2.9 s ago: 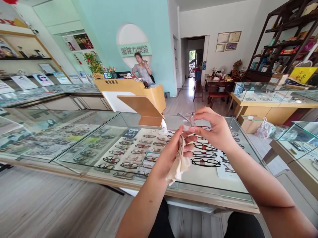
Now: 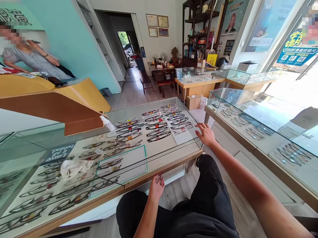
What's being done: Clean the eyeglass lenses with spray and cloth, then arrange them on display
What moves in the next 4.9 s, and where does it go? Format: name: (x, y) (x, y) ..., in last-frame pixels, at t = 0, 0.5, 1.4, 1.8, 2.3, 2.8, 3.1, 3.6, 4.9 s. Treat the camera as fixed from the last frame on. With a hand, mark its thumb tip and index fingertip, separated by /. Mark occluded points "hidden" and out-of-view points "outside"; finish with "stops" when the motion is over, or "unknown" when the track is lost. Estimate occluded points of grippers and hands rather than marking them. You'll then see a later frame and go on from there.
white drawer with wooden front: (161, 172) (165, 172) (172, 181) stops
glass display case door: (163, 163) (164, 165) (176, 192) stops
thin pinkish eyeglasses bunch: (182, 128) (182, 128) (184, 128) (184, 127) (186, 129) (198, 167) (186, 146) (185, 135) (186, 134)
left hand: (157, 174)/(157, 176) (158, 173)/(158, 178) (181, 133)/(182, 132) (184, 129)/(182, 129) (185, 131)/(184, 134) (197, 169)/(194, 172) (185, 150)/(185, 151) (184, 138)/(184, 139) (188, 137)/(185, 133)

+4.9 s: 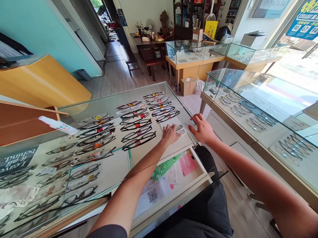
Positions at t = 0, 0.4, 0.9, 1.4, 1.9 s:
left hand: (180, 133)/(177, 128) (183, 157)/(184, 157) (172, 135)/(169, 144) (154, 97)/(154, 98) (156, 99)/(154, 101)

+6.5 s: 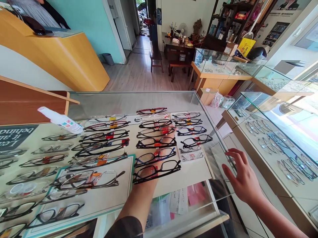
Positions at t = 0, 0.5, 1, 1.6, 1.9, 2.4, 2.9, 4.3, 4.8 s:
dark eyeglasses bunch with yellow tag: (188, 122) (188, 122) (188, 122) (188, 122) (191, 120) (188, 115) (215, 119) hidden hidden

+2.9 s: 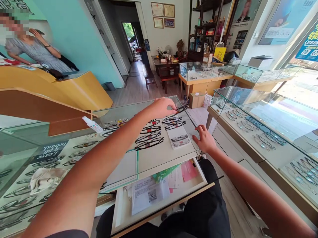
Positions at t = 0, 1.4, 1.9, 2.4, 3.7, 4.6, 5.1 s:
dark eyeglasses bunch with yellow tag: (181, 108) hidden hidden (173, 126) stops
black eyeglasses bunch with red tag: (174, 122) (174, 122) (174, 122) (174, 122) (177, 124) (188, 181) (177, 160)

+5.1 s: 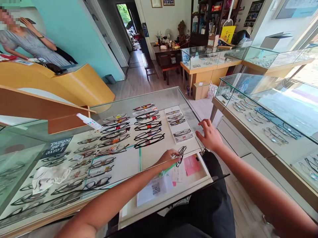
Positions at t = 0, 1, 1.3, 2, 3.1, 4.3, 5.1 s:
black eyeglasses bunch with red tag: (180, 156) (179, 127) (182, 127) (182, 127) (181, 126) (180, 129) (180, 129)
left hand: (181, 159)/(179, 159) (178, 130)/(178, 130) (182, 129)/(181, 130) (181, 128)/(181, 130) (179, 124)/(181, 124) (182, 172)/(182, 173) (46, 179)/(40, 176)
right hand: (197, 131)/(198, 125) (197, 131)/(198, 125) (197, 132)/(197, 125) (197, 132)/(198, 125) (197, 132)/(198, 126) (198, 131)/(199, 125) (154, 141)/(151, 141)

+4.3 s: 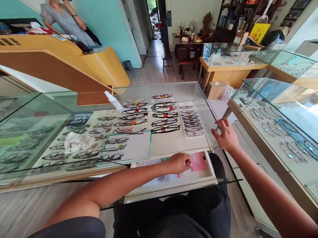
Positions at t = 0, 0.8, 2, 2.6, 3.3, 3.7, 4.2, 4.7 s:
black and blue eyeglasses bunch: (165, 126) (162, 128) (163, 152) (165, 146) stops
left hand: (189, 165)/(189, 166) (74, 143)/(68, 140) (73, 138)/(66, 139) stops
right hand: (213, 129)/(214, 124) (169, 130)/(166, 129) (168, 153)/(169, 155) (170, 148)/(170, 150) (169, 149)/(168, 148) (169, 151)/(166, 146) (159, 128)/(159, 131) (168, 114)/(168, 114)

